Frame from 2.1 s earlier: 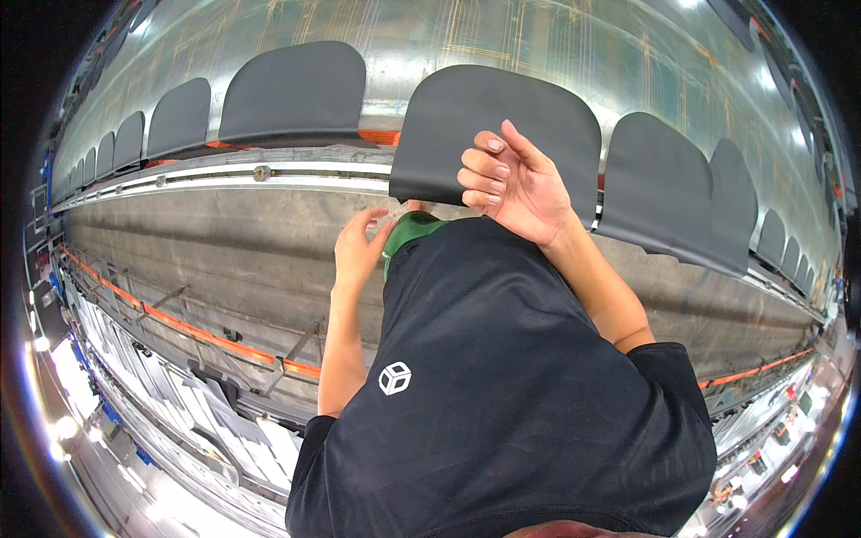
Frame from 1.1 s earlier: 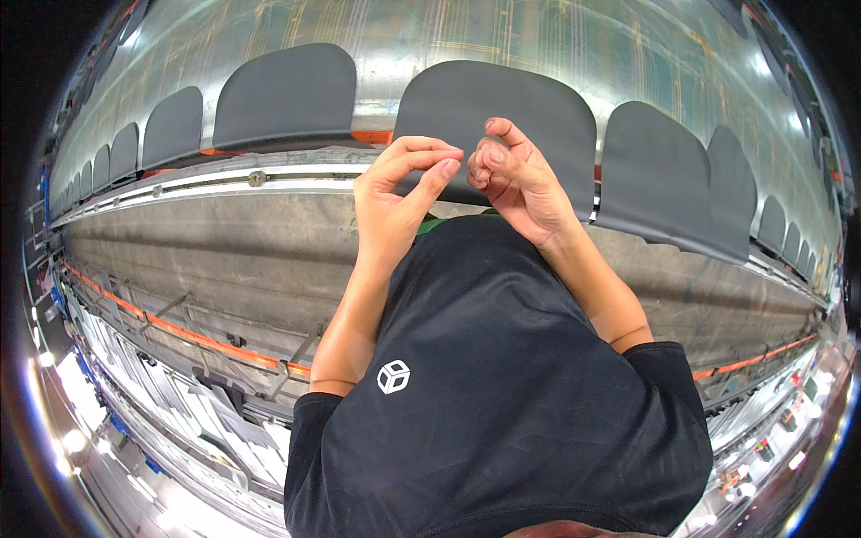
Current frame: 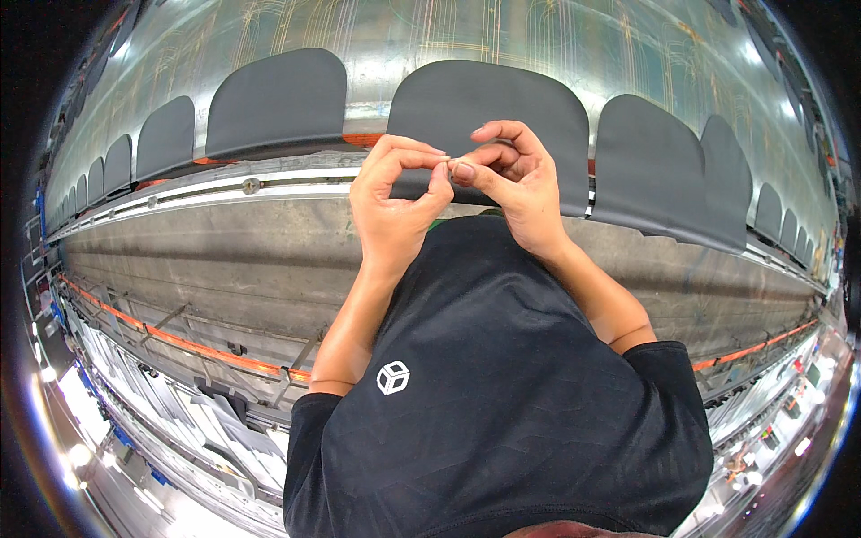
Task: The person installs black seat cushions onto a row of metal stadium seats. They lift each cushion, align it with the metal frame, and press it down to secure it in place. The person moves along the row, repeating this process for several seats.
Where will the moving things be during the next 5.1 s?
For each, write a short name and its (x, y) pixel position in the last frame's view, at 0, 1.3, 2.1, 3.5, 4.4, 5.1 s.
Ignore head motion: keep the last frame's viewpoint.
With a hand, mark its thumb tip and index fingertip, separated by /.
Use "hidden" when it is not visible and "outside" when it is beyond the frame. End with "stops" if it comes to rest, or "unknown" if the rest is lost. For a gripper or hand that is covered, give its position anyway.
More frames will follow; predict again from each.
black leather seat cover sheet: (487, 124) (487, 124) (487, 124) (472, 164) (445, 173) (309, 269)
left hand: (441, 168)/(441, 161) (340, 209)/(351, 219) (351, 202)/(383, 193) (401, 179)/(380, 173) (379, 193)/(383, 197) (391, 157)/(405, 134)
right hand: (468, 168)/(475, 134) (546, 131)/(543, 114) (458, 150)/(450, 144) (463, 149)/(471, 121) (538, 173)/(550, 161) (568, 112)/(546, 92)

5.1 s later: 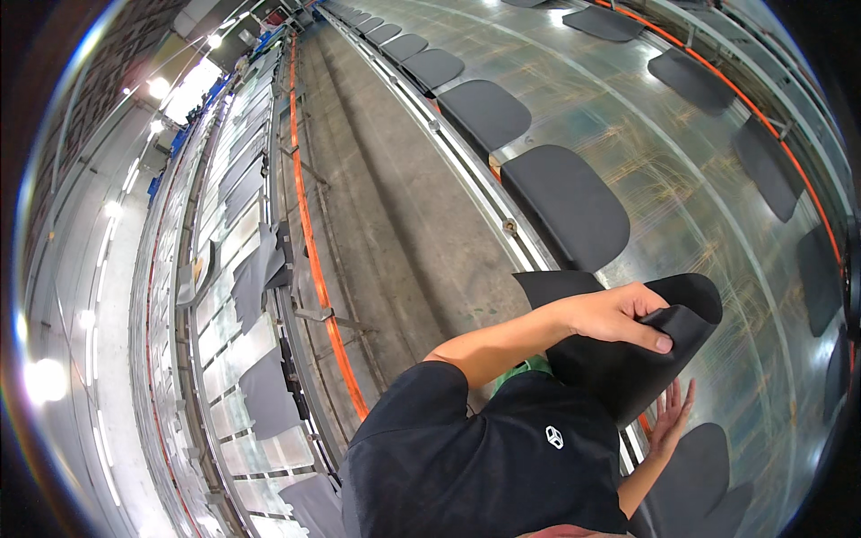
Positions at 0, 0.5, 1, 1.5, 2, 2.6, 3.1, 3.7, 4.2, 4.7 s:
black leather seat cover sheet: (632, 350) (605, 394) (621, 381) (646, 360) (641, 375) (644, 372) (648, 366) (649, 366) (651, 367) (661, 379)
left hand: (662, 345)/(671, 342) (545, 370)/(582, 335) (560, 306)/(556, 297) (599, 280)/(603, 276) (604, 296)/(594, 287) (589, 295)/(580, 290) (589, 296)/(578, 293) (587, 296)/(576, 294) (588, 295)/(578, 294) (586, 287)/(578, 286)
right hand: (691, 404)/(690, 381) (627, 417)/(615, 404) (632, 443)/(631, 437) (681, 447)/(676, 447) (673, 424)/(670, 431) (667, 427)/(664, 434) stops

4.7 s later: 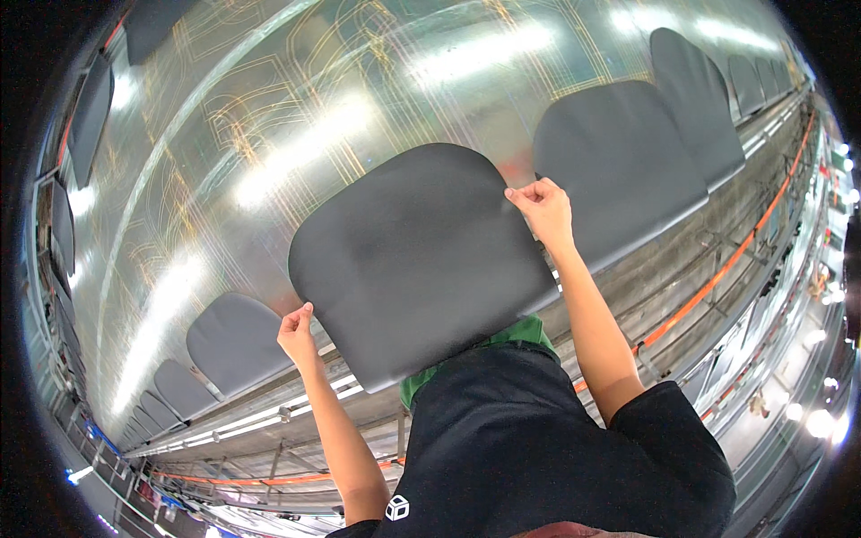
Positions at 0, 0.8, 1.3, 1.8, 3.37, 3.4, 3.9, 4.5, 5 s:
black leather seat cover sheet: (424, 262) (418, 260) (415, 261) (415, 262) (411, 252) (412, 251) (410, 259) (412, 260) (416, 247)
left hand: (307, 303)/(307, 309) (306, 305)/(305, 310) (310, 301)/(311, 306) (312, 299)/(312, 304) (324, 292)/(296, 292) (337, 279)/(309, 274) (391, 221)/(365, 185) (375, 219)/(348, 188) (344, 346)/(324, 341)
right hand: (510, 193)/(521, 198) (509, 195)/(518, 198) (515, 188)/(524, 192) (517, 186)/(526, 189) (521, 179)/(535, 175) (515, 179)/(526, 170) (407, 224)/(385, 174) (415, 191)/(426, 139) (546, 290)/(559, 266)

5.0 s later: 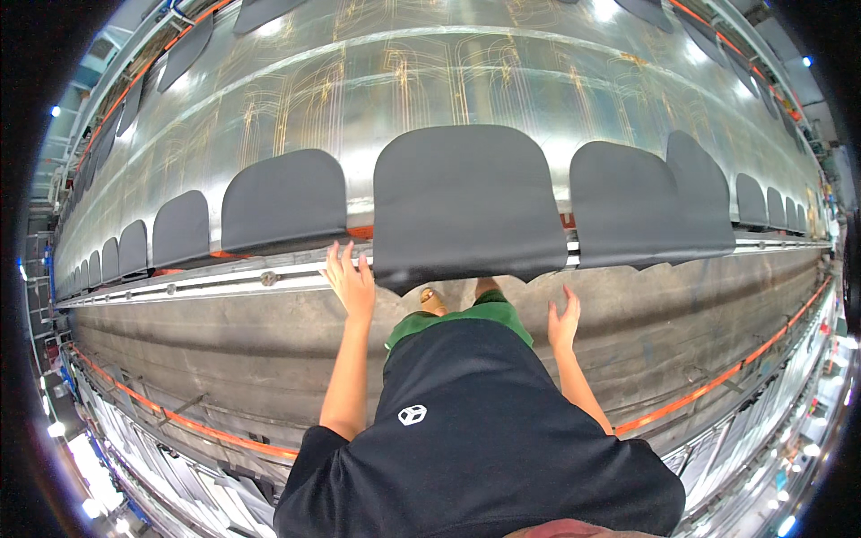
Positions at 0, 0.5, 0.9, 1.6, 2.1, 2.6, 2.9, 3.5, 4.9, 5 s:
black leather seat cover sheet: (467, 204) (463, 207) (463, 231) (458, 225) (463, 211) (460, 206) (461, 186) (459, 178) stops
left hand: (363, 258)/(349, 246) (400, 296)/(394, 286) (391, 334)/(376, 314) (350, 310)/(348, 307) (378, 292)/(370, 256) (389, 235)/(387, 224) (397, 196)/(398, 183) (424, 197)/(424, 189) (426, 235)/(426, 228) (426, 235)/(430, 222)
right hand: (549, 300)/(565, 281) (528, 280)/(533, 270) (561, 321)/(567, 311) (604, 280)/(602, 276) (574, 273)/(578, 247) (570, 223)/(574, 217) (538, 185)/(535, 170) (516, 194)/(509, 175) (497, 238)/(492, 224) (497, 238)/(493, 224)

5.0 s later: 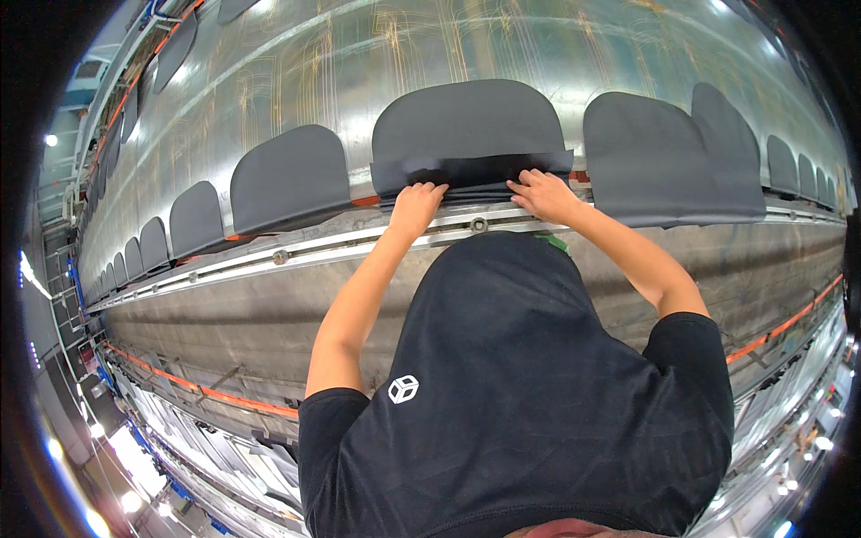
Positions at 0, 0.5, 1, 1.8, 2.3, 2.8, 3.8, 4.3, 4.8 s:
left hand: (441, 200)/(444, 187) (459, 189)/(446, 152) (460, 225)/(454, 199) (455, 208)/(447, 184) (449, 192)/(442, 179) (429, 216)/(420, 196) (442, 219)/(434, 204) (442, 204)/(440, 191) (453, 206)/(443, 205)
right hand: (516, 201)/(511, 185) (515, 194)/(518, 173) (520, 211)/(514, 188) (521, 210)/(517, 189) (515, 175)/(516, 161) (549, 198)/(550, 180) (528, 207)/(531, 189) (521, 193)/(520, 182) (515, 186)/(524, 190)

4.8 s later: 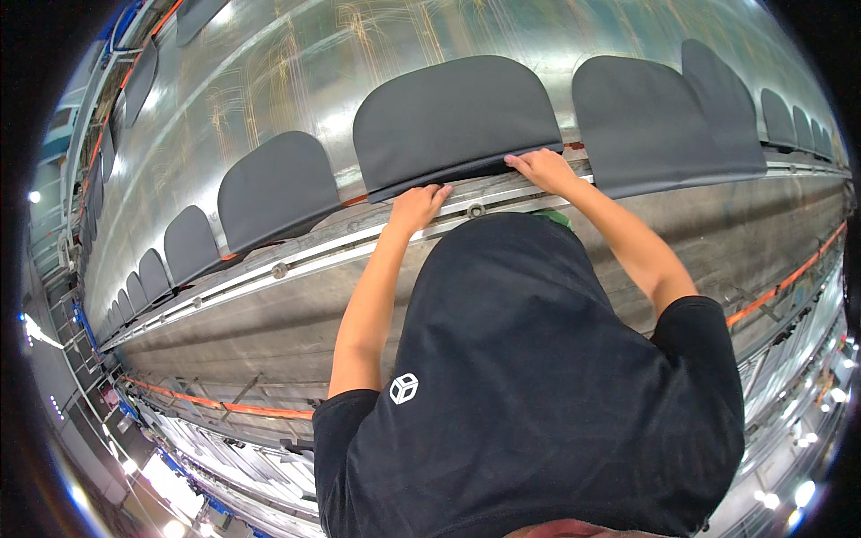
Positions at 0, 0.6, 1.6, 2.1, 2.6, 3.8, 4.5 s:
black leather seat cover sheet: (722, 106) (722, 106) (722, 106) (722, 106) (722, 106) (722, 106) (700, 115)
left hand: (447, 195)/(436, 194) (442, 191)/(444, 176) (462, 191)/(456, 178) (459, 180)/(455, 173) (542, 170)/(536, 149) (525, 152)/(510, 153) (510, 156)/(501, 165)
right hand: (508, 167)/(518, 169) (526, 171)/(522, 152) (511, 172)/(524, 158) (553, 189)/(552, 184) (569, 323)/(569, 317) (672, 236)/(672, 227) (739, 165)/(744, 171)

